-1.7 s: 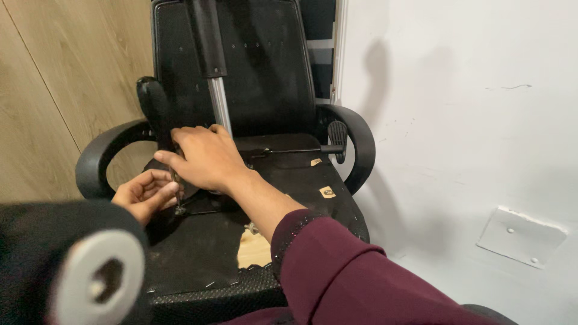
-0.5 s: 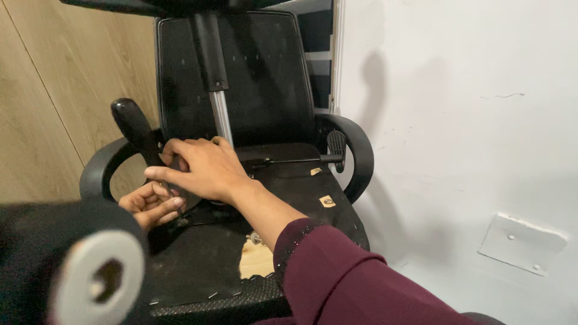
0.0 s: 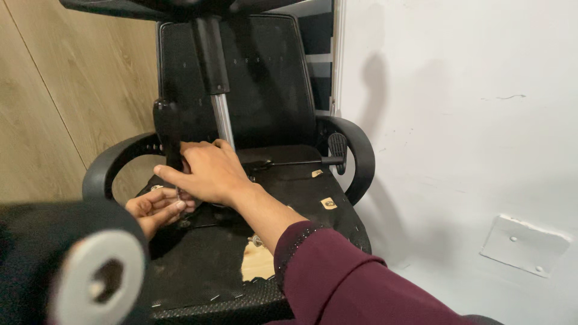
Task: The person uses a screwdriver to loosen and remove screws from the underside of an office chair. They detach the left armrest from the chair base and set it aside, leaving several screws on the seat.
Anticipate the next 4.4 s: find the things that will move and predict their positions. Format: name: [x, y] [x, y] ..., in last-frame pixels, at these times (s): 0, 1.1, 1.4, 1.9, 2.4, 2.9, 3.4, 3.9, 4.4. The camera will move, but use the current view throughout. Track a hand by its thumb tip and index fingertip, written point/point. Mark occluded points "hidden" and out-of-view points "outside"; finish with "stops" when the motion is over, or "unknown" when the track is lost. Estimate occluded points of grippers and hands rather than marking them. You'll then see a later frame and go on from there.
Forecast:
black-handled screwdriver: [171, 149] [169, 147] [170, 157] [179, 161] [181, 160] [175, 157] [168, 158] [170, 155] [158, 151]
right hand: [162, 172]/[189, 173] [158, 169]/[186, 165] [159, 176]/[183, 171] [166, 175]/[194, 179] [165, 178]/[193, 168] [161, 172]/[189, 164] [161, 170]/[174, 142] [157, 165]/[179, 145] [150, 165]/[164, 148]

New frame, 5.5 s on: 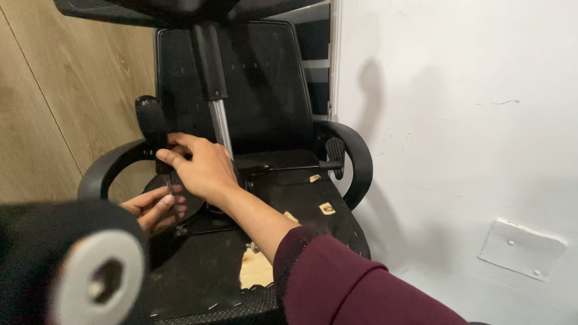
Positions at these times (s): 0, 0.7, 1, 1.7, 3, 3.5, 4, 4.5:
black-handled screwdriver: [158, 144] [156, 145] [168, 150] [157, 147] [165, 146] [168, 146] [168, 142] [135, 139]
left hand: [169, 199]/[178, 188] [166, 198]/[175, 188] [174, 200]/[180, 196] [171, 199]/[178, 191] [170, 198]/[181, 193] [176, 201]/[182, 200] [177, 201]/[177, 197] [163, 191]/[171, 184]
right hand: [160, 152]/[170, 137] [155, 155]/[170, 140] [148, 165]/[174, 161] [153, 162]/[163, 143] [162, 163]/[178, 150] [161, 163]/[179, 142] [159, 164]/[180, 155] [138, 160]/[147, 134]

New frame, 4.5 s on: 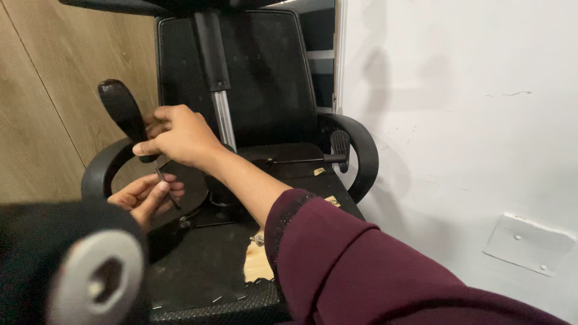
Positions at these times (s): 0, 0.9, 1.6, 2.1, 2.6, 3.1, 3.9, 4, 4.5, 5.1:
black-handled screwdriver: [135, 130] [148, 132] [163, 134] [167, 138] [170, 136] [172, 136] [166, 133] [166, 133] [171, 134] [172, 135]
left hand: [163, 184]/[171, 176] [169, 186]/[172, 173] [175, 194]/[177, 192] [174, 195]/[181, 189] stops
right hand: [138, 151]/[146, 125] [152, 157]/[163, 145] [162, 156]/[175, 131] [157, 167]/[183, 155] [169, 160]/[179, 140] [172, 152]/[183, 117] [160, 156]/[168, 143] [163, 157]/[175, 144] [158, 157]/[174, 138] [160, 156]/[186, 146]

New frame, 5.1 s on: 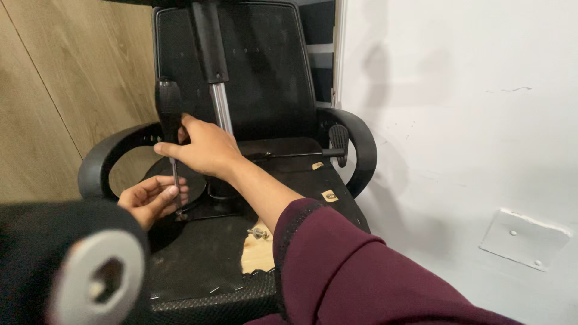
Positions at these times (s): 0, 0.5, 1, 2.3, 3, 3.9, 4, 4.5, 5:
black-handled screwdriver: [171, 130] [158, 126] [151, 125] [157, 127] [166, 129] [158, 124] [161, 124] [169, 126] [159, 124]
left hand: [172, 190]/[180, 183] [168, 187]/[171, 179] [168, 189]/[167, 182] [167, 188]/[177, 179] [169, 188]/[173, 180] [170, 185]/[173, 177] [171, 188]/[179, 178] [169, 185]/[176, 179] [173, 188]/[175, 183]
right hand: [159, 151]/[186, 142] [161, 151]/[173, 145] [151, 152]/[164, 137] [150, 153]/[172, 136] [146, 146]/[171, 141] [161, 149]/[172, 124] [166, 147]/[172, 119] [158, 148]/[180, 138] [153, 154]/[170, 132]

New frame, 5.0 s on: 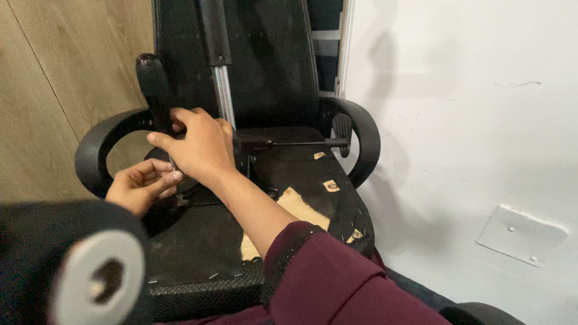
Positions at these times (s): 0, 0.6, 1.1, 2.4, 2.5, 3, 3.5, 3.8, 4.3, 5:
black-handled screwdriver: [159, 108] [167, 110] [165, 109] [152, 105] [153, 106] [153, 108] [154, 109] [152, 114] [169, 117] [166, 114]
left hand: [173, 175]/[175, 171] [171, 177]/[176, 170] [170, 169]/[181, 164] [166, 168]/[174, 156] [167, 167]/[179, 156] [164, 168]/[180, 158] [169, 170]/[175, 166] [173, 172]/[173, 170] [172, 178]/[181, 171] [170, 178]/[183, 170]
right hand: [153, 140]/[171, 117] [152, 133]/[172, 115] [157, 133]/[176, 112] [152, 134]/[165, 113] [148, 134]/[165, 119] [143, 136]/[167, 121] [157, 132]/[165, 112] [144, 140]/[168, 124] [150, 138]/[173, 127] [165, 130]/[177, 118]

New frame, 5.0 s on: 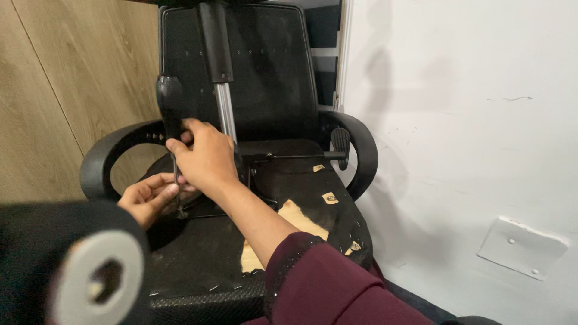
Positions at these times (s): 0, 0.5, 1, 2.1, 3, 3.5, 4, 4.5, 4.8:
black-handled screwdriver: [172, 126] [162, 139] [180, 113] [172, 120] [172, 126] [150, 125] [144, 124] [148, 122] [149, 122]
right hand: [170, 142]/[182, 130] [165, 157]/[172, 145] [175, 126]/[188, 116] [161, 138]/[181, 128] [156, 147]/[183, 132] [161, 149]/[163, 135] [142, 150]/[161, 133] stops

